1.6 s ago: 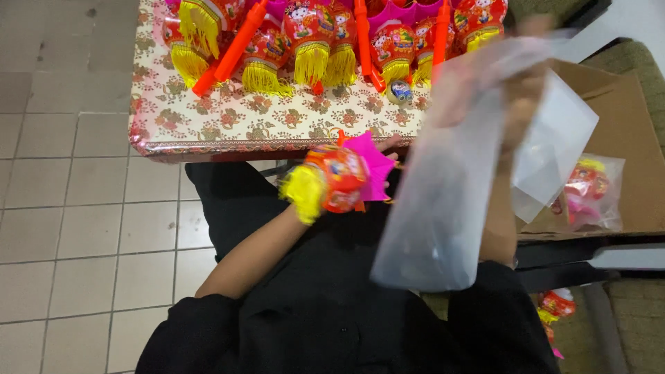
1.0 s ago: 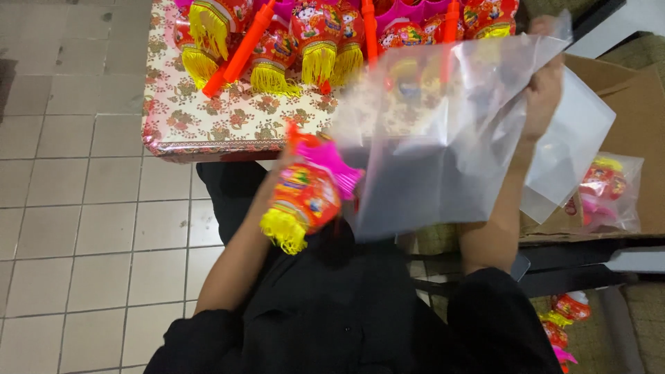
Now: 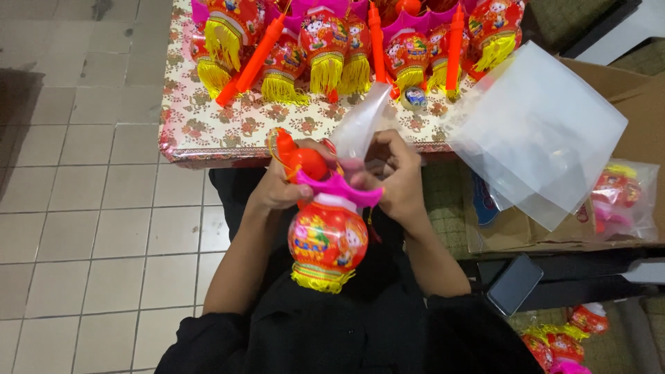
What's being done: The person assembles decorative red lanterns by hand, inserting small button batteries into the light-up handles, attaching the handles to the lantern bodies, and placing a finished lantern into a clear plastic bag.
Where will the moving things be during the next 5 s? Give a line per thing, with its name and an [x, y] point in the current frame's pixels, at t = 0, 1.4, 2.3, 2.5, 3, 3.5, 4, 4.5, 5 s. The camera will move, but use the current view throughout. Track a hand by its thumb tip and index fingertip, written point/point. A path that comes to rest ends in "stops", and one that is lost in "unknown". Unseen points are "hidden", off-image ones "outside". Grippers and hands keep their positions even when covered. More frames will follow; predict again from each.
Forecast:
red lantern with pink top and yellow tassel: [328, 232] [334, 233] [328, 212] [325, 194] [294, 167] [313, 133] [340, 156] [317, 138] [339, 169]
clear plastic bag: [359, 130] [345, 139] [343, 121] [345, 121] [339, 128] [331, 174] [334, 184] [350, 150] [347, 149]
left hand: [317, 196]/[336, 156] [319, 206]/[329, 162] [312, 189]/[303, 145] [304, 172]/[290, 133] [271, 141]/[244, 107] [277, 174]/[246, 160] [314, 174]/[270, 153] [324, 185]/[314, 160] [345, 203]/[345, 168]
right hand: [344, 174]/[362, 154] [367, 168]/[369, 162] [388, 139]/[391, 135] [409, 132]/[409, 145] [376, 157]/[369, 119] [345, 185]/[351, 126] [343, 193]/[353, 118] [352, 189]/[353, 126] [366, 178]/[366, 129]

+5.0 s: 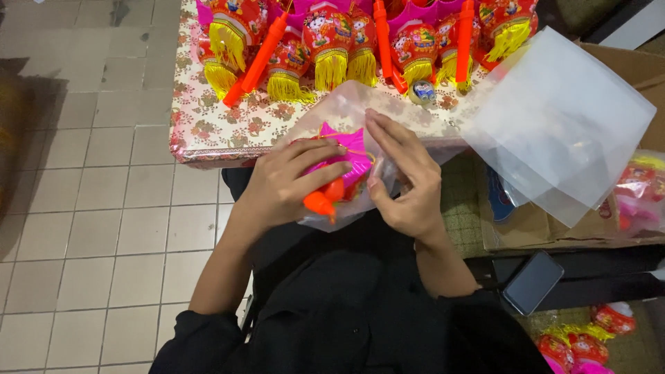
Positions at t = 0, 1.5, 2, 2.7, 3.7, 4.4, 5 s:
red lantern with pink top and yellow tassel: [341, 166] [336, 176] [349, 185] [303, 203] [320, 199] [317, 201] [342, 214]
clear plastic bag: [348, 145] [351, 166] [348, 134] [286, 156] [338, 125] [331, 170] [353, 190]
left hand: [348, 200]/[347, 165] [337, 233]/[317, 162] [268, 159]/[260, 148] [207, 100]/[206, 107] [248, 136]/[210, 107] [258, 173]/[228, 137] [265, 176]/[261, 167]
right hand: [368, 175]/[366, 125] [440, 178]/[449, 181] [451, 196]/[460, 127] [334, 211]/[322, 187] [433, 125]/[446, 114] [414, 162]/[447, 130] [446, 212]/[475, 179]

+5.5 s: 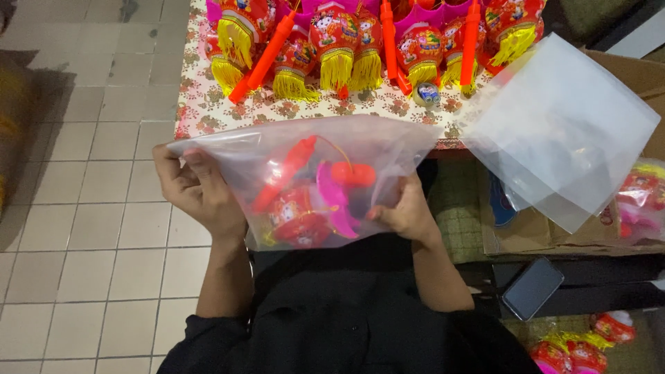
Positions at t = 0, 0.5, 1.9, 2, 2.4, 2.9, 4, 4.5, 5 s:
red lantern with pink top and yellow tassel: [303, 213] [332, 187] [431, 42] [432, 60] [444, 79] [605, 169] stops
clear plastic bag: [312, 177] [352, 135] [426, 43] [422, 52] [444, 63] [596, 150] stops
red lantern with pink top and yellow tassel: [334, 30] [334, 30] hidden hidden hidden hidden outside outside [400, 2]
left hand: [187, 156]/[200, 156] [305, 203]/[270, 110] [404, 93]/[392, 41] [416, 102]/[406, 60] [428, 118]/[414, 91] [354, 93]/[348, 63] [317, 67]/[288, 37] [351, 75]/[321, 33] [329, 45]/[295, 18]
right hand: [400, 180]/[411, 158] [412, 164]/[433, 131] unknown

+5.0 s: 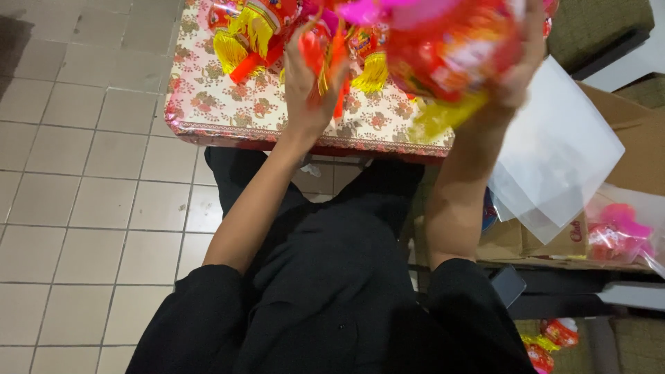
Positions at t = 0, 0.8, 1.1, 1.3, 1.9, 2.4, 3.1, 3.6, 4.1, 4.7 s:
red lantern with pink top and yellow tassel: [452, 47] [396, 102] [397, 103] [404, 110] stops
red plastic lantern handle: [314, 54] [324, 112] [330, 124] [339, 133] [340, 146] [343, 146] [340, 154] [347, 149] [341, 148] [340, 148]
red handle cap with cord: hidden [344, 103] [349, 117] [361, 126] [365, 138] [379, 132] [381, 133] [382, 133] [376, 136] [374, 137]
left hand: [348, 63]/[317, 29] [321, 125]/[321, 95] [332, 132]/[321, 120] [339, 142]/[333, 124] [332, 144]/[327, 141] [319, 146]/[326, 132] [344, 187]/[327, 148] [325, 148]/[336, 129] [337, 154]/[336, 143] [343, 156]/[337, 128]
right hand: [500, 73]/outside [384, 124]/[402, 86] [392, 116]/[409, 98] [361, 134]/[359, 144] [351, 138]/[345, 134] [371, 135]/[361, 134] [375, 137]/[364, 137] [373, 138]/[363, 134] [367, 143]/[357, 133] [365, 144]/[353, 132]

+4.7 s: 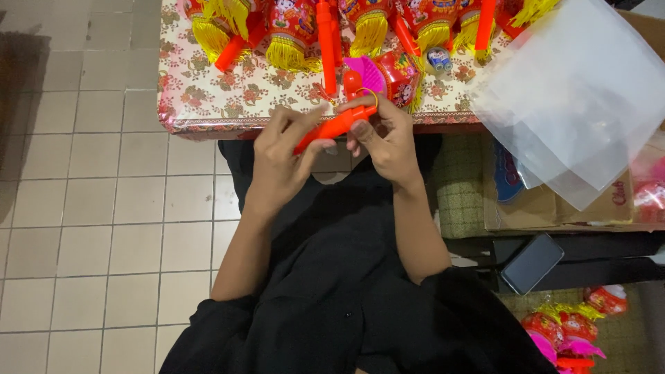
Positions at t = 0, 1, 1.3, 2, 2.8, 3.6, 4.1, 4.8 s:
red plastic lantern handle: [327, 129] [301, 122] [308, 111] [328, 94] [345, 114] [343, 121] [350, 129] [362, 123]
red handle cap with cord: [365, 112] [357, 124] [348, 113] [340, 130] stops
blue and white battery: hidden hidden hidden [435, 60] [382, 107] hidden hidden hidden
blue and white battery: hidden hidden hidden hidden [439, 58] [438, 57] [457, 49] [382, 128]
left hand: [333, 137]/[322, 107] [306, 130]/[318, 115] [308, 121]/[332, 92] [337, 102]/[345, 79] [363, 126]/[363, 91] [359, 128]/[361, 113] [364, 135]/[371, 121] [377, 133]/[383, 106]
right hand: [353, 122]/[341, 109] [348, 126]/[342, 107] [338, 118]/[340, 100] [433, 67]/[440, 49] [396, 105]/[413, 100] [440, 64]/[439, 55] [452, 54]/[462, 44] [376, 139]/[386, 133]

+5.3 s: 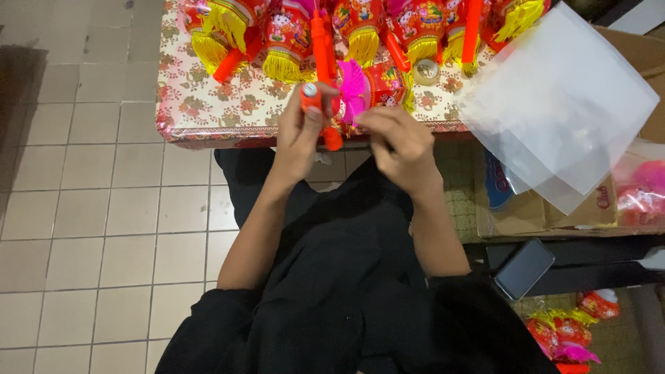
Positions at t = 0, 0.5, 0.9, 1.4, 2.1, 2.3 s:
red plastic lantern handle: [311, 105] [303, 99] [295, 98] [288, 101] [268, 117] [273, 114]
red handle cap with cord: [331, 138] [329, 130] [315, 131] [312, 118] [307, 98] [308, 101]
blue and white battery: [310, 91] [291, 74] [286, 72] [274, 66] [289, 104] hidden
left hand: [312, 110]/[338, 91] [292, 96]/[327, 89] [288, 86]/[311, 73] [278, 82]/[301, 75] [283, 114]/[286, 99] [285, 115]/[292, 99]
right hand: [365, 125]/[354, 122] [322, 129]/[310, 134] [309, 130]/[309, 126] [299, 150]/[304, 122] [303, 107]/[302, 90] [302, 112]/[301, 96]

